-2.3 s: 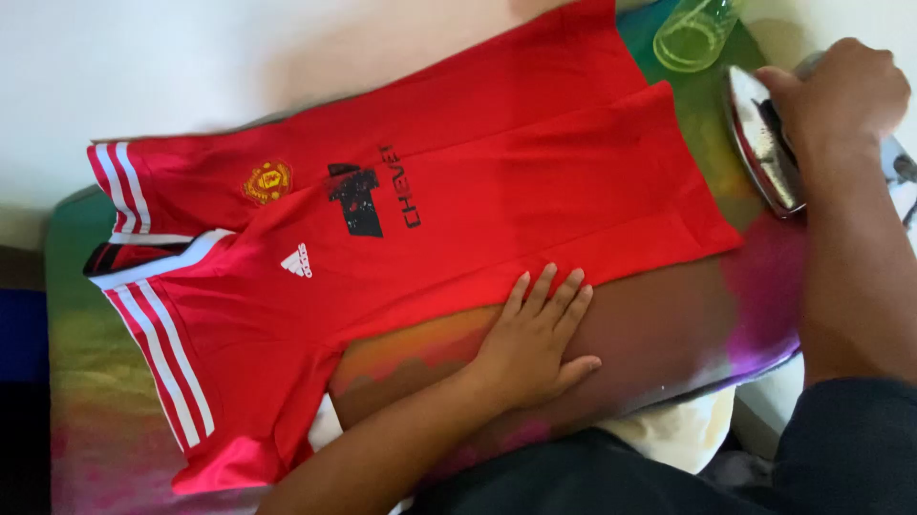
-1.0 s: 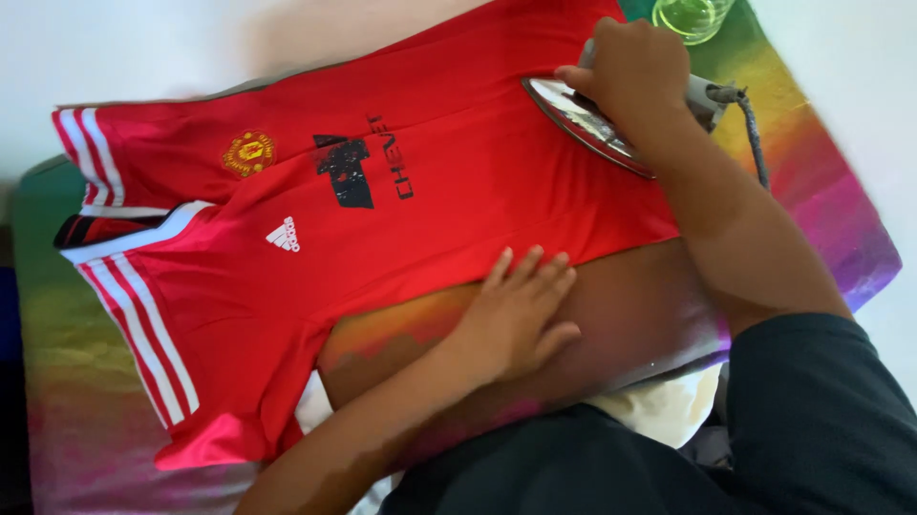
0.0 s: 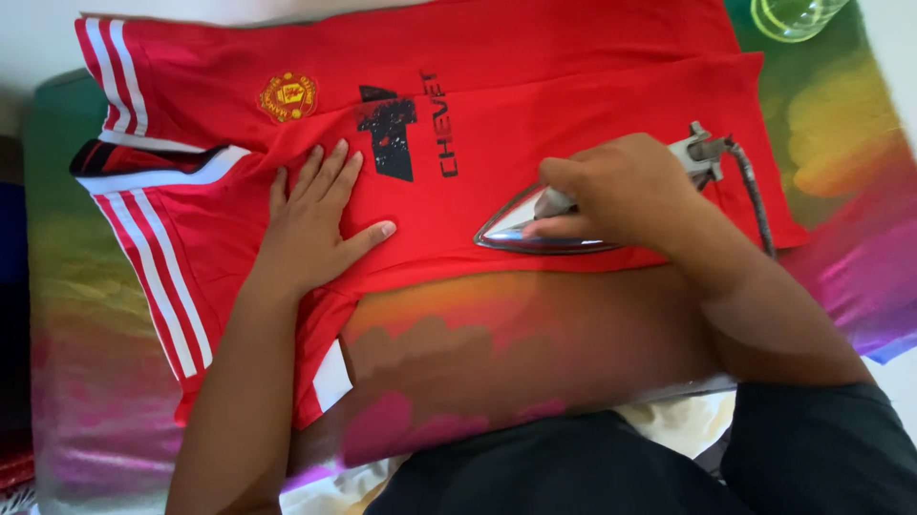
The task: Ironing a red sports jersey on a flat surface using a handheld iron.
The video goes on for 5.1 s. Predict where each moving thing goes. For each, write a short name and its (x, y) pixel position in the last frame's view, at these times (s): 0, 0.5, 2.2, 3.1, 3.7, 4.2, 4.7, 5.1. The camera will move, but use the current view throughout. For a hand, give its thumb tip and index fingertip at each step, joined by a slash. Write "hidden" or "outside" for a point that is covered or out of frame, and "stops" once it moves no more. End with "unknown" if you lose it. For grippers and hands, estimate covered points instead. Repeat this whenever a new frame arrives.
handheld iron: (580, 217) (615, 166) (780, 108) (724, 200) (564, 183) (494, 170) (457, 187) (463, 198)
left hand: (389, 230)/(357, 157) (356, 177)/(312, 130) (340, 153)/(288, 99) (340, 157)/(288, 100) (334, 157)/(280, 101) (302, 154)/(278, 111) (305, 159)/(276, 114) (306, 161)/(278, 115)
right hand: (535, 232)/(569, 189) (561, 134)/(640, 121) (766, 44)/(862, 2) (689, 167)/(764, 171) (512, 176)/(572, 152) (445, 154)/(504, 128) (404, 188)/(454, 144) (415, 204)/(466, 162)

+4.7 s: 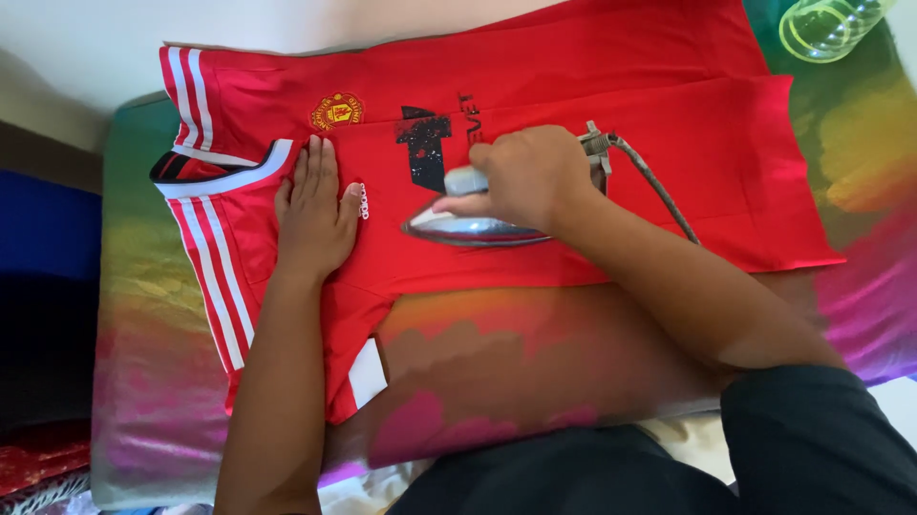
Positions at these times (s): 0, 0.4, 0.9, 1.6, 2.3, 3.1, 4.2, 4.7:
red sports jersey: (466, 154) (466, 154) (466, 154) (466, 154) (461, 179) (471, 125) (445, 129) (454, 135)
handheld iron: (494, 215) (501, 226) (647, 247) (878, 199) (803, 154) stops
left hand: (353, 185)/(329, 145) (354, 187)/(330, 146) (356, 188)/(330, 143) (337, 178)/(327, 141) (208, 234)/(206, 248) (168, 160)/(163, 163) (246, 378)/(235, 358) (263, 401)/(274, 413)
right hand: (445, 215)/(492, 175) (455, 230)/(503, 192) (591, 245)/(657, 220) (862, 119)/outside (715, 155)/(760, 158) unknown

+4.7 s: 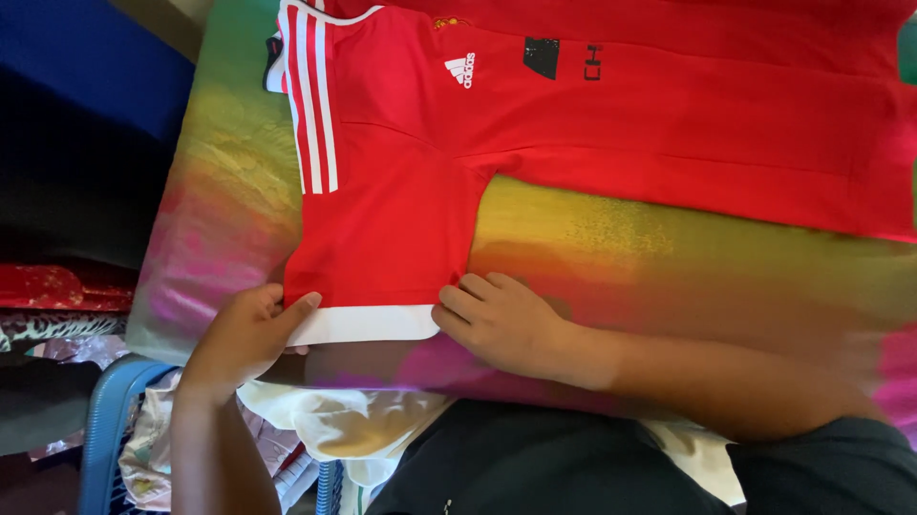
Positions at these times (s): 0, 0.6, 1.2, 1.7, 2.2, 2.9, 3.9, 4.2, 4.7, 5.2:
red sports jersey: (587, 89) (583, 94) (608, 75) stops
handheld iron: outside outside outside outside outside (432, 169) (412, 239) (417, 292) (440, 208) (480, 183)
left hand: (318, 297)/(322, 312) (314, 292)/(295, 320) (366, 104)/(336, 57) (362, 82)/(329, 35) (351, 83)/(347, 52) (326, 70)/(300, 71) (322, 72)/(301, 65) stops
right hand: (446, 323)/(449, 314) (479, 367)/(475, 341) (895, 251)/outside outside outside (405, 133)/(421, 100) (362, 250)/(397, 202) (387, 315)/(411, 262) (420, 216)/(475, 183) (460, 156)/(512, 147)

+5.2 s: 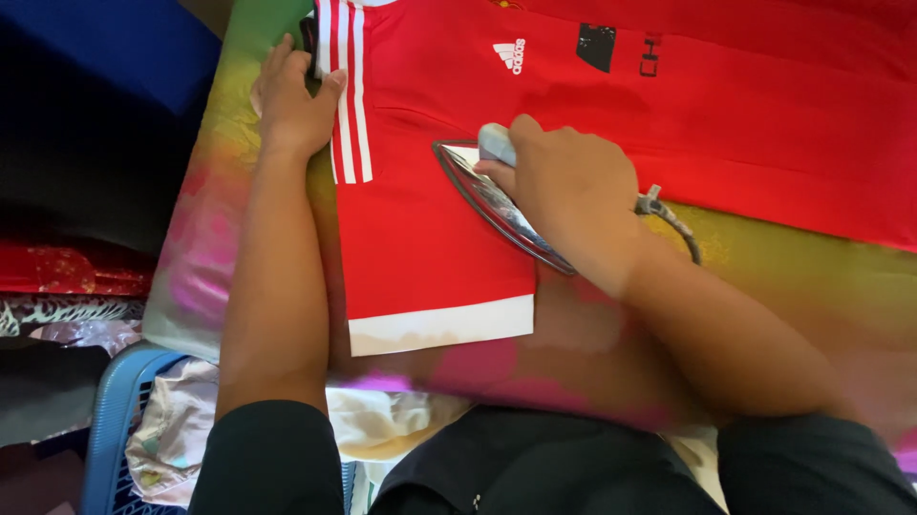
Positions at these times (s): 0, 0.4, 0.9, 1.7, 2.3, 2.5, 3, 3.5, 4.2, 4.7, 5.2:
handheld iron: (509, 200) (585, 232) (607, 227) (432, 206) (441, 246) (459, 234) (428, 168) (450, 176) (530, 218) (494, 223) (468, 242)
left hand: (338, 71)/(318, 67) (342, 66)/(322, 66) (342, 65)/(322, 65) (343, 63)/(322, 62) (342, 67)/(320, 66) (327, 55)/(305, 49) (361, 89)/(336, 48) (361, 92)/(336, 53) (364, 92)/(337, 51) (386, 99)/(344, 50) (391, 105)/(371, 63)
right hand: (482, 167)/(535, 160) (564, 200)/(621, 200) (589, 210)/(659, 199) (384, 201)/(438, 172) (397, 253)/(433, 209) (417, 217)/(453, 180) (398, 124)/(432, 106) (422, 135)/(456, 120) (508, 182)/(541, 163) (457, 222)/(501, 178) (426, 241)/(457, 195)

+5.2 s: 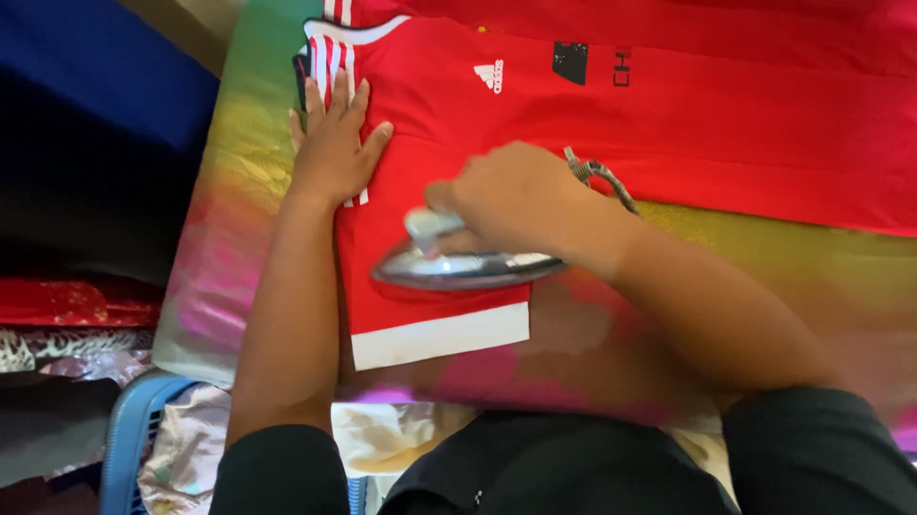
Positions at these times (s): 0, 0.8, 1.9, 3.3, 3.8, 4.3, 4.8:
handheld iron: (470, 255) (497, 329) (731, 211) outside outside outside outside
left hand: (387, 121)/(365, 80) (380, 120)/(365, 79) (382, 121)/(368, 80) (599, 254)/(623, 204) (606, 253)/(624, 199) (607, 251)/(627, 199) (453, 103)/(451, 79)
right hand: (429, 255)/(457, 207) (473, 344)/(492, 295) (642, 183)/(681, 160) (762, 167)/(821, 189) outside outside outside

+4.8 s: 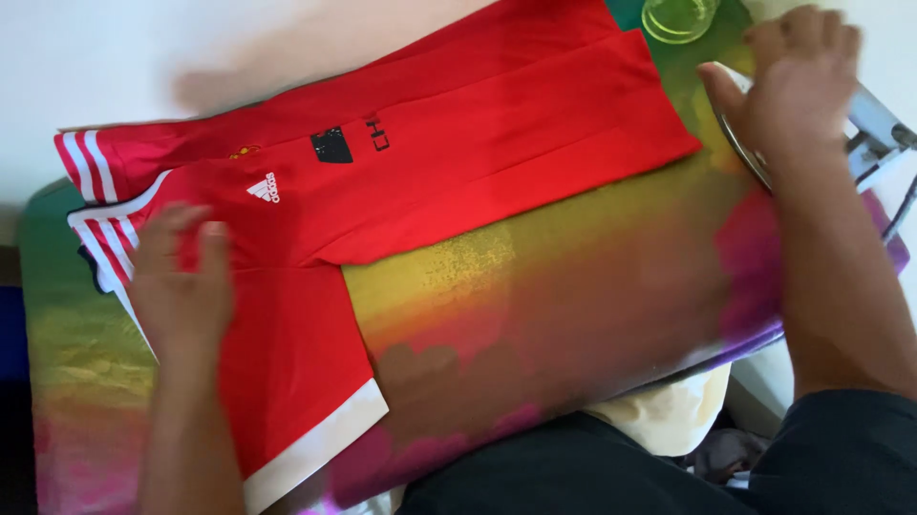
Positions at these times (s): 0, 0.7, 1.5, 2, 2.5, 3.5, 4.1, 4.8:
red sports jersey: (383, 157) (389, 146) (386, 157) (458, 332) (462, 362) (382, 188) (442, 308) (443, 328)
left hand: (215, 230)/(204, 212) (137, 258)/(103, 271) (145, 253)/(131, 258) (180, 498)/(186, 484) (50, 442)/(36, 403) (159, 364)/(156, 386) outside (198, 407)/(222, 372)
right hand: (704, 70)/(759, 41) (628, 83)/(672, 98) (603, 90)/(630, 63) (728, 272)/(723, 244) (739, 134)/(731, 132) (642, 151)/(671, 160) (769, 289)/(773, 279) (639, 195)/(629, 186)

